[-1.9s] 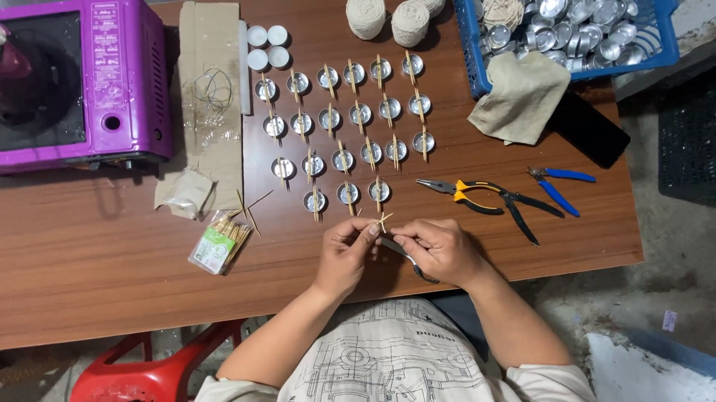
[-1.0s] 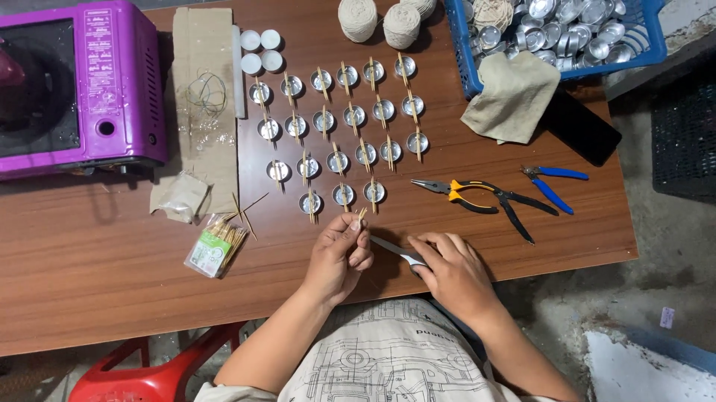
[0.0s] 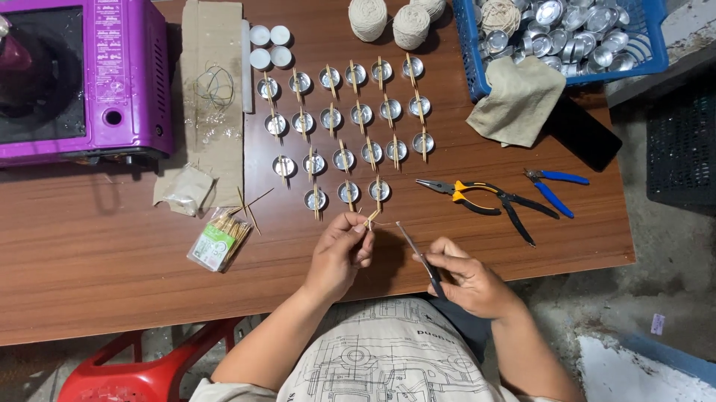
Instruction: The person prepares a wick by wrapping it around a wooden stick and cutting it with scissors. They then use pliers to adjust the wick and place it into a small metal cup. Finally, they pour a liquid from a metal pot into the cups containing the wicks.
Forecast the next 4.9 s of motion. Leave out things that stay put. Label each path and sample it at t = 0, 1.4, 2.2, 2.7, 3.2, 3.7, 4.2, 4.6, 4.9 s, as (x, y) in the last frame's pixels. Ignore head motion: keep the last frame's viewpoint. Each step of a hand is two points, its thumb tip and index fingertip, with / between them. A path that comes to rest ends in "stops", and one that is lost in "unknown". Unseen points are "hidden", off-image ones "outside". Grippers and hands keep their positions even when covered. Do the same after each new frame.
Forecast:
black-handled scissors: (423, 259) (419, 272) (452, 247) (445, 253) outside (591, 117) (519, 116) (511, 118) (502, 155)
wooden sticks with wick: (370, 219) (379, 229) (317, 195) (295, 200) (292, 219) (314, 213) (323, 215) (316, 214) (328, 203)
left hand: (362, 226)/(368, 222) (364, 234)/(372, 230) (315, 207)/(315, 205) (299, 216)/(296, 215) (291, 230)/(295, 230) (309, 224)/(313, 225) (320, 228)/(322, 225) (313, 224)/(316, 226) (324, 211)/(327, 204)
right hand: (426, 290)/(415, 269) (420, 291)/(410, 267) (445, 274)/(439, 252) (434, 285)/(428, 270) outside (577, 116)/(585, 106) (500, 139)/(504, 119) (502, 138)/(515, 113) (491, 171)/(505, 157)

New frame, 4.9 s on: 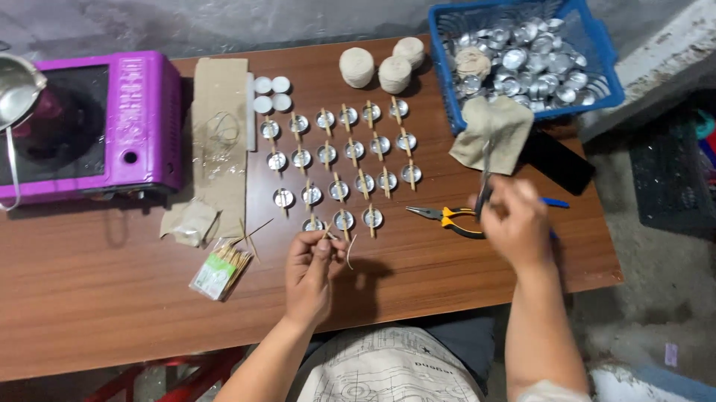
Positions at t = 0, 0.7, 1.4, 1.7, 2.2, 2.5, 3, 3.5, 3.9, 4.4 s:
black-handled scissors: (484, 184) (445, 259) (441, 251) stops
wooden sticks with wick: (327, 232) (358, 238) (380, 252) (383, 260) (386, 285) (373, 265) (382, 275) (376, 270) (370, 256) (375, 258)
left hand: (323, 240)/(325, 233) (354, 247)/(360, 248) (375, 263)/(379, 261) (374, 268)/(380, 266) (373, 291)/(374, 294) (363, 272)/(364, 276) (370, 280)/(372, 281) (367, 272)/(369, 271) (361, 267)/(364, 260) (363, 271)/(368, 262)
right hand: (476, 199)/(487, 186) (456, 275)/(457, 260) (396, 256)/(393, 253) (388, 257)/(386, 261) (383, 270)/(389, 275) (375, 275)/(379, 275) (383, 260)/(386, 265) (376, 271)/(379, 275) (374, 268)/(376, 272) (380, 259)/(382, 258)

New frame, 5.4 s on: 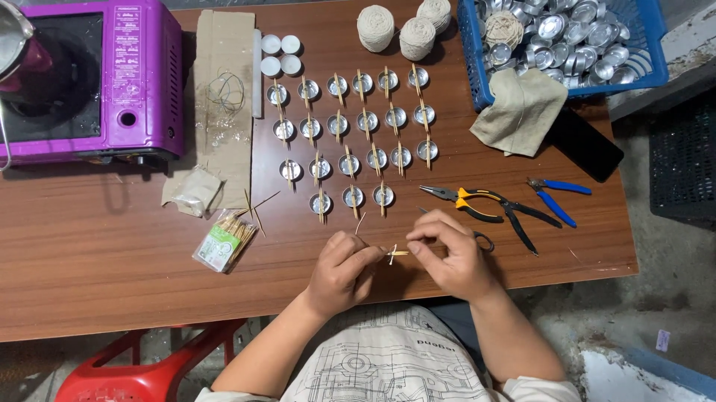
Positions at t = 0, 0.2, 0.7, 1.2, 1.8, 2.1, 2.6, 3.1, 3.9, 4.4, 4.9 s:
wooden sticks with wick: (395, 254) (392, 252) (392, 256) (406, 263) (401, 247) (399, 247) (400, 255) (400, 271) (397, 249) (400, 255) (395, 258)
left hand: (372, 255)/(383, 255) (373, 253)/(383, 254) (374, 257)/(385, 259) (386, 265)/(391, 265) (382, 255)/(388, 249) (399, 259)/(400, 255) (398, 263)/(395, 255) (389, 258)/(393, 258) (409, 283)/(410, 273) (393, 260)/(395, 253) (392, 262)/(393, 260)
right hand: (409, 242)/(406, 238) (399, 253)/(395, 248) (393, 256)/(395, 251) (396, 269)/(401, 265) (392, 252)/(392, 254) (398, 249)/(402, 255) (401, 254)/(403, 256) (401, 268)/(401, 270) (403, 252)/(405, 251) (402, 255)/(404, 259) (599, 53)/(596, 41)

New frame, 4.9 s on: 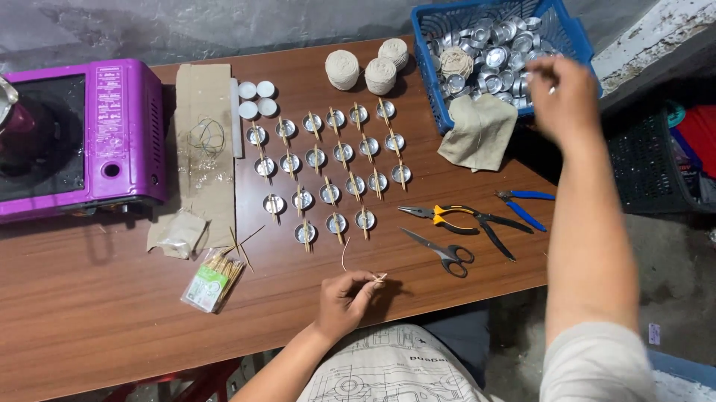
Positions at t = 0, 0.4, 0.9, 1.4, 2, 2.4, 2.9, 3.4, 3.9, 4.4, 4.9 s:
wooden sticks with wick: (378, 278) (382, 277) (383, 277) (379, 275) (379, 275) (380, 275) (375, 258) (393, 211) stops
short piece of wick string: (343, 254) (343, 254) (343, 254) (343, 254) (343, 254) (343, 254) (343, 254) (343, 254) (343, 254) (396, 247) (412, 248)
small metal tealight cup: hidden (509, 76) (520, 62) (386, 214) stops
left hand: (376, 283)/(377, 280) (381, 283)/(380, 281) (381, 283)/(380, 281) (380, 281)/(379, 278) (380, 281)/(380, 279) (380, 280)/(379, 278) (378, 267)/(376, 266) (381, 299)/(383, 290) (333, 295)/(337, 296) (317, 305)/(319, 302) (311, 306)/(313, 301)
right hand: (533, 78)/(528, 68) (504, 76)/(509, 72) (530, 62)/(527, 55) (388, 210)/(388, 201) (389, 226)/(383, 201) (418, 219)/(417, 207) (381, 279)/(377, 274) (397, 227)/(399, 237) (365, 271)/(358, 256) (393, 308)/(392, 266) (414, 285)/(415, 250)

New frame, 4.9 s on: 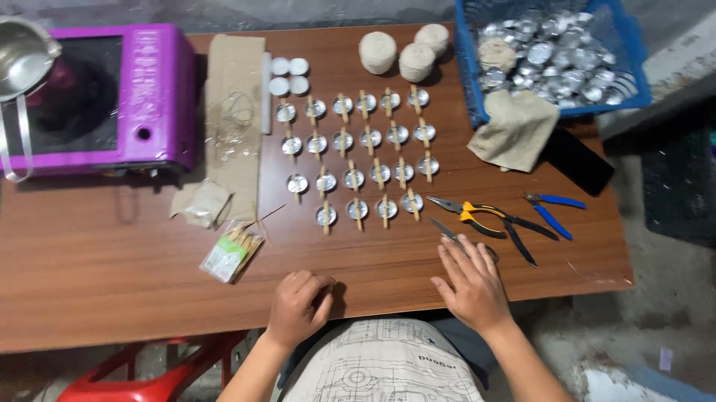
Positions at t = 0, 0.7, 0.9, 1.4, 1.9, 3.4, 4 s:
short piece of wick string: (434, 244) (457, 249) stops
steel pouring pot with wire handle: (19, 57) (19, 57) (19, 57) outside outside (322, 141) (394, 179)
left hand: (328, 290)/(330, 285) (340, 290)/(327, 295) (304, 277)/(286, 291) (48, 128)/(36, 143) (21, 112)/(9, 141) (329, 213)/(333, 215) (405, 258)/(411, 263)
right hand: (432, 281)/(438, 246) (390, 290)/(388, 268) (390, 289)/(388, 268) (391, 290)/(388, 269) (391, 290)/(389, 269) (360, 207)/(333, 200) (381, 226)/(372, 215)

